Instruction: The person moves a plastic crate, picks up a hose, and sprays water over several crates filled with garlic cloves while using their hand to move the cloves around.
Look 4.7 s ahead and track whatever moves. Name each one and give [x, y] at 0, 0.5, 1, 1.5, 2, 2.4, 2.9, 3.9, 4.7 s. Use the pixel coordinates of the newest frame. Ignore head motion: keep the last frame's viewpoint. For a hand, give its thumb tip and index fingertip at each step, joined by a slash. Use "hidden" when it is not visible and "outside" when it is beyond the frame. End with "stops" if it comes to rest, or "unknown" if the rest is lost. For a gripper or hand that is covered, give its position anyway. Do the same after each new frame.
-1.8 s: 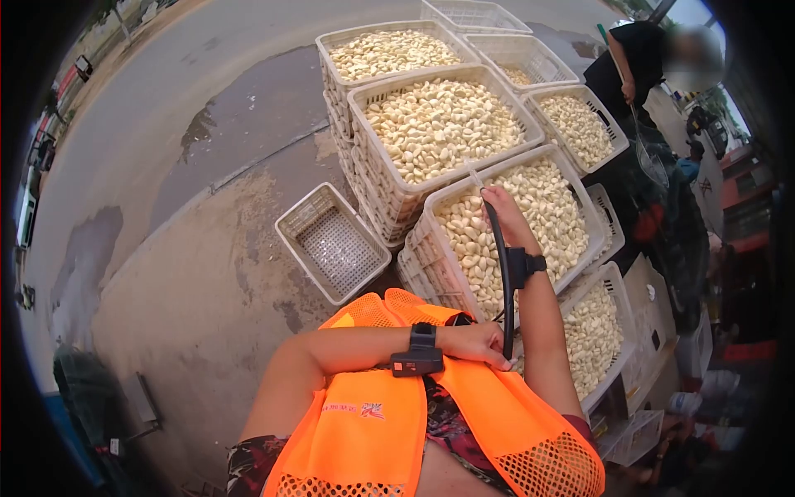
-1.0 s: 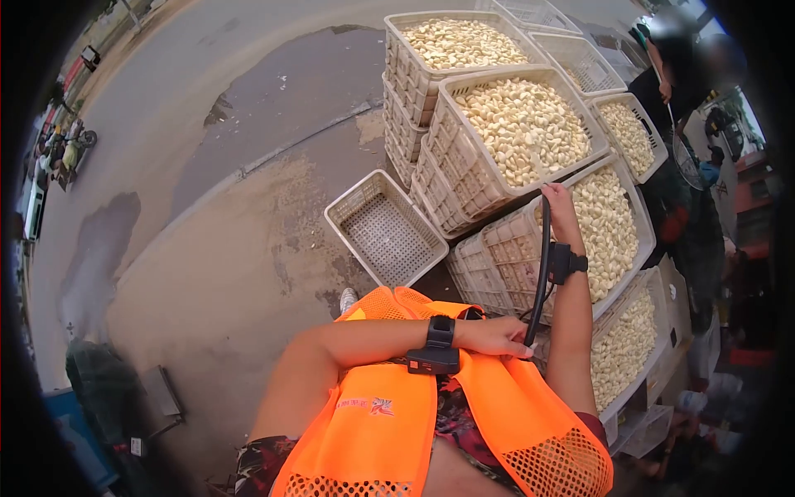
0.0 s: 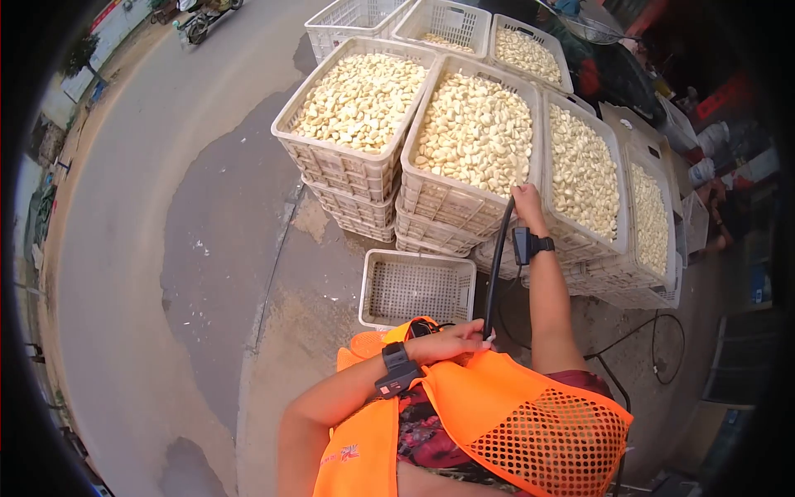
black water hose: [494, 273] [461, 251] [434, 238] [425, 222] [445, 190] [446, 182] [447, 176] [450, 173] [453, 182]
left hand: [491, 345]/[495, 341] [417, 299]/[431, 302] [366, 245]/[393, 262] [367, 243]/[388, 255] [405, 230]/[394, 244] [403, 230]/[391, 242] [407, 228]/[401, 243] [411, 221]/[404, 236] [405, 226]/[396, 236]
right hand: [512, 188]/[515, 200] [508, 185]/[515, 191] [508, 189]/[516, 198] [488, 175]/[498, 183] [491, 142]/[496, 149] [489, 138]/[492, 142] [489, 125]/[494, 129] [490, 125]/[496, 130] [503, 142]/[507, 148]

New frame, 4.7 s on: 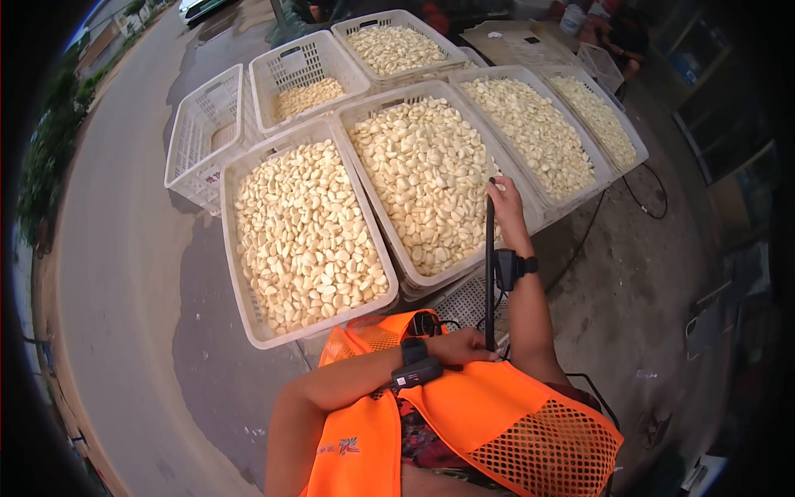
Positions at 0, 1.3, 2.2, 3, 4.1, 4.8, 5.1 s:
black water hose: [489, 273] [496, 297] [359, 282] [345, 321] [365, 299] [369, 294] [358, 297]
left hand: [499, 357]/[490, 364] [499, 382]/[502, 381] [436, 345]/[450, 329] [421, 358]/[441, 346] [432, 359]/[446, 348] [436, 356]/[446, 345] [430, 352]/[441, 342]
right hand: [488, 184]/[491, 184] [488, 211]/[490, 209] [284, 230]/[290, 227] [280, 303]/[286, 299] [301, 251]/[307, 250] [301, 240]/[307, 238] [282, 244]/[288, 241]

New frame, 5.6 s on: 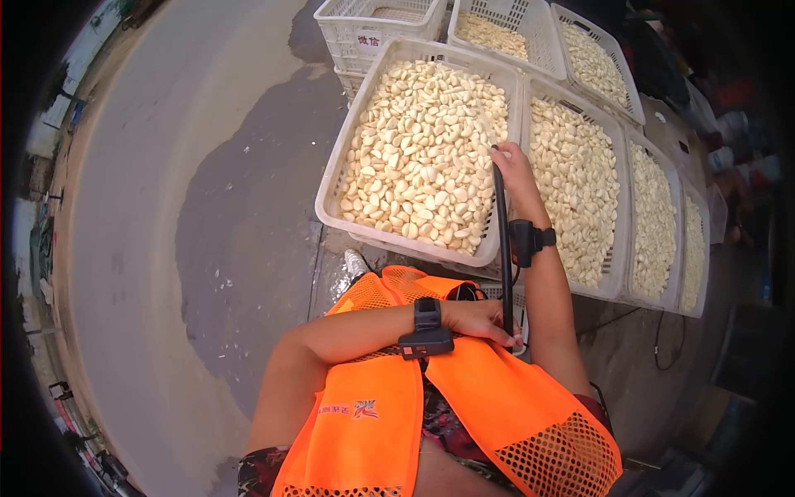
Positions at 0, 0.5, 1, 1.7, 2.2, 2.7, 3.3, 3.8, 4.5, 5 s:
black water hose: [504, 251] [503, 259] [489, 256] [511, 272] [505, 289] [476, 299] [452, 278] [445, 270] [443, 239] [421, 250]
left hand: [511, 345]/[515, 343] [514, 354]/[517, 350] [507, 355]/[514, 348] [508, 363]/[507, 362] [502, 375]/[500, 371] [506, 383]/[523, 376] [503, 363]/[518, 361] [494, 343]/[513, 347] [470, 318]/[483, 339] [422, 325]/[428, 356]
right hand: [490, 151]/[493, 150] [484, 159]/[486, 159] [456, 155]/[456, 153] [506, 177]/[508, 176] [490, 201]/[496, 201] [430, 227]/[436, 223] [396, 216]/[402, 214] [390, 210]/[395, 211] [416, 189]/[424, 183] [424, 196]/[438, 185]

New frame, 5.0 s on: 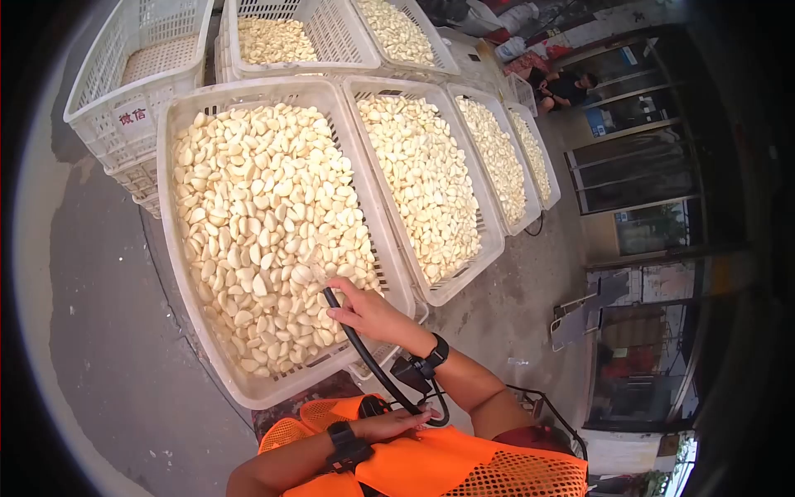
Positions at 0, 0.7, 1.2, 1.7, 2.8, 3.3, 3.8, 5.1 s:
black water hose: [370, 363] [350, 394] hidden hidden [377, 395] [378, 401] [379, 408] [357, 406]
left hand: [428, 413]/[440, 419] [392, 441]/[400, 435] unknown
right hand: [332, 314]/[330, 287] [318, 346]/[322, 320] unknown

